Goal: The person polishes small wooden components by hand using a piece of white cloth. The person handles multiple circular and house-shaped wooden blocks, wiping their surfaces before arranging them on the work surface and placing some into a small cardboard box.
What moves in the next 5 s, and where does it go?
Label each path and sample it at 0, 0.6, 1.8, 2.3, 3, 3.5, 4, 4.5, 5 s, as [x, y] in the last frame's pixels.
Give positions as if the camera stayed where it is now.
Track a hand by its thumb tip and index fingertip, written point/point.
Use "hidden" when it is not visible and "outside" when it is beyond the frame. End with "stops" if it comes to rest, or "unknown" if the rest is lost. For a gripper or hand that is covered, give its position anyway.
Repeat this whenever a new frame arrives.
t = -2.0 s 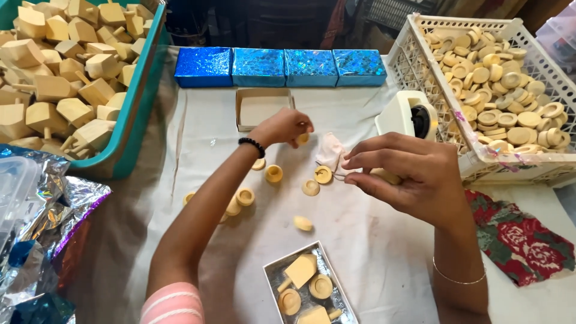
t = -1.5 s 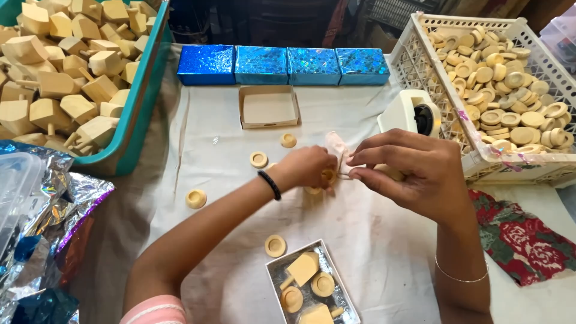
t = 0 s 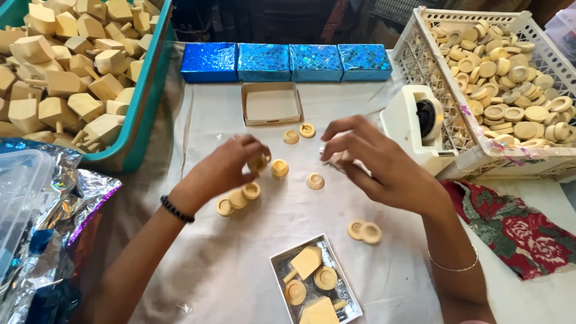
round wooden disc: [315, 181] [315, 181] [315, 181] [315, 181] [306, 160] [302, 167] stops
round wooden disc: [258, 163] [267, 137] [257, 140] stops
round wooden disc: [370, 233] [370, 233] [370, 233] [325, 173] [298, 147] stops
round wooden disc: hidden hidden hidden hidden [234, 182] [227, 141] [216, 140] stops
round wooden disc: [251, 190] [251, 190] [251, 190] [251, 182] [234, 139] stops
round wooden disc: hidden hidden hidden hidden [230, 193] [225, 199] [253, 158] stops
left hand: [254, 179]/[267, 159] [260, 144]/[264, 138] outside [254, 187]/[252, 171] [239, 188]/[238, 167] [229, 135]/[221, 124] [212, 196]/[208, 182] [241, 197]/[241, 169] [228, 181]/[229, 164]
right hand: [337, 168]/[330, 158] [328, 150]/[319, 122] [325, 167]/[317, 159] [333, 178]/[322, 162] [313, 171]/[305, 156] [239, 205]/[231, 194] [274, 144]/[264, 131] [463, 121]/[457, 121] [471, 126]/[470, 110]

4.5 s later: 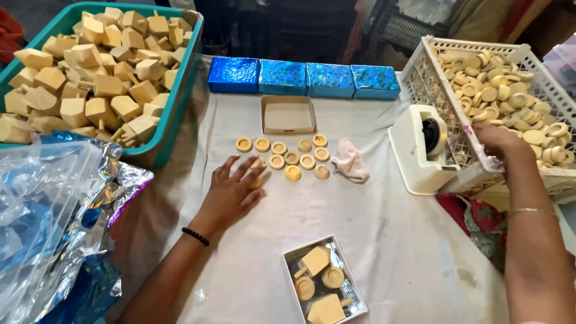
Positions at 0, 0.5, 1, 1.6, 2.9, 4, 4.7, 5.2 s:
handful of wooden discs: hidden hidden [466, 67] [374, 110] [357, 124] [387, 116] [381, 112] hidden
round wooden disc: hidden hidden hidden [266, 231] [266, 231] [268, 202] [268, 171] [268, 171]
left hand: [263, 193]/[264, 167] [251, 178]/[253, 162] [246, 177]/[251, 160] [269, 194]/[271, 171] [259, 173]/[262, 167] [264, 211]/[268, 200] [289, 197]/[285, 191] [308, 173]/[300, 160]
right hand: [471, 135]/[466, 135] [479, 139]/[479, 125] [453, 68]/[471, 47] [346, 120]/[360, 109] [334, 138]/[338, 119] [360, 127]/[368, 115] [359, 129]/[358, 107] [361, 141]/[372, 124]

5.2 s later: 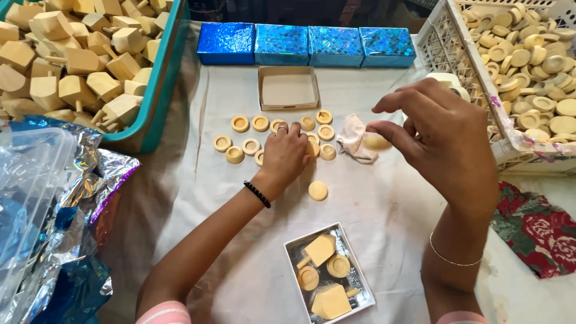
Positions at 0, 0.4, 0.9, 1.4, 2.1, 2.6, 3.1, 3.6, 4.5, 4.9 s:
round wooden disc: [376, 140] [358, 236] [358, 236] [358, 236] [287, 202] [245, 182] [240, 182] [242, 180] [245, 175] [245, 175]
round wooden disc: hidden [317, 152] [309, 173] [301, 175] [291, 178] stops
round wooden disc: hidden hidden hidden hidden [320, 186] [320, 186] [316, 184] [338, 179] stops
left hand: [309, 158]/[300, 143] [311, 156]/[308, 146] [303, 181]/[310, 174] [310, 191]/[312, 189] [359, 242]/[367, 227] [247, 180]/[240, 171] [251, 186]/[241, 168] [253, 191]/[245, 169] [244, 185]/[249, 160] [242, 184]/[248, 161]
right hand: [370, 127]/[384, 107] [372, 124]/[377, 107] [366, 153]/[360, 109] [375, 180]/[358, 111] [306, 161]/[308, 142] [318, 155]/[299, 147] [322, 201]/[314, 177] [326, 178]/[324, 148] [358, 159]/[346, 135] [362, 152]/[358, 139]

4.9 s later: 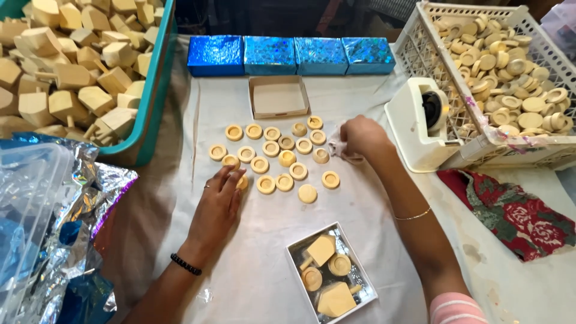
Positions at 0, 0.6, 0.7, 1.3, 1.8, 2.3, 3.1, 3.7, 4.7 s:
white polishing cloth: [340, 144] [291, 170] [290, 171] [319, 194] [310, 192] [304, 186] [316, 171] [314, 176] [312, 180]
round wooden disc: [299, 171] hidden hidden hidden hidden [295, 192] [305, 202] [333, 268] [336, 266]
left hand: [238, 191]/[243, 168] [239, 191]/[243, 170] [242, 192]/[245, 170] [306, 197]/[307, 174] [300, 196]/[299, 174] [306, 204]/[300, 178] [304, 210]/[309, 180] [320, 283]/[344, 266] [327, 284]/[343, 262]
right hand: [351, 152]/[346, 141] [302, 173]/[304, 170] [301, 173]/[304, 170] [317, 178]/[308, 176] [312, 184]/[303, 180] [314, 185]/[308, 175] [327, 168]/[320, 164] [328, 167]/[322, 162] [323, 172]/[318, 167]

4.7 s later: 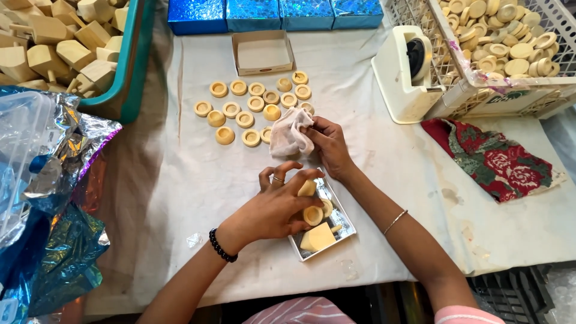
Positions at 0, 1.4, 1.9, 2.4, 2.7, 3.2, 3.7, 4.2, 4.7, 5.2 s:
white polishing cloth: [292, 134] [290, 135] [297, 125] [355, 121] [335, 125] [331, 127] [338, 126] stops
patterned cardboard box lid: [263, 52] [263, 52] [263, 52] [263, 52] [263, 52] [263, 44] [285, 60] [298, 168] [295, 184] [308, 209]
left hand: [304, 232]/[320, 213] [305, 229]/[316, 211] [311, 226]/[327, 197] [282, 177]/[288, 169] [255, 126]/[259, 120] [256, 81]/[262, 70] [254, 103]/[257, 90] [271, 185]/[250, 147] [261, 182]/[266, 154] [268, 206]/[277, 183]
right hand: [304, 127]/[300, 124] [303, 129]/[298, 126] [312, 120]/[306, 117] [392, 102]/[376, 98] [362, 102]/[349, 100] [343, 106]/[337, 109] [337, 115]/[340, 92] [307, 150]/[298, 128] [308, 166]/[297, 144] [325, 168]/[311, 164]

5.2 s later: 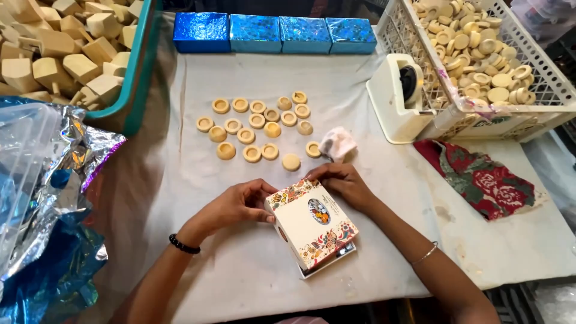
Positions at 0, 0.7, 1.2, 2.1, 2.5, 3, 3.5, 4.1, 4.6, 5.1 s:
white polishing cloth: [338, 144] [338, 144] [338, 144] [338, 144] [338, 144] [330, 142] [287, 237] [296, 204] [333, 162] [350, 152]
patterned cardboard box lid: [311, 221] [315, 231] [314, 233] [312, 237] [311, 236] [309, 237] [313, 247] [316, 241] [321, 247] [319, 255]
small white box with wooden pieces: [322, 252] [322, 252] [322, 252] hidden hidden hidden hidden hidden hidden [323, 271]
left hand: [273, 220]/[280, 198] [270, 222]/[280, 205] [268, 229]/[279, 205] [274, 241]/[287, 200] [277, 246]/[288, 198] [279, 245]/[290, 200] [278, 239]/[288, 190] [281, 245]/[289, 205] [295, 312]/[305, 220] [309, 295]/[284, 217]
right hand: [325, 183]/[312, 179] [317, 185]/[308, 177] [319, 186]/[310, 179] [317, 189]/[308, 187] [316, 184]/[312, 179] [333, 157]/[326, 146] [308, 240]/[298, 231] [313, 211]/[299, 199] [342, 161]/[339, 153] [359, 148]/[358, 142]

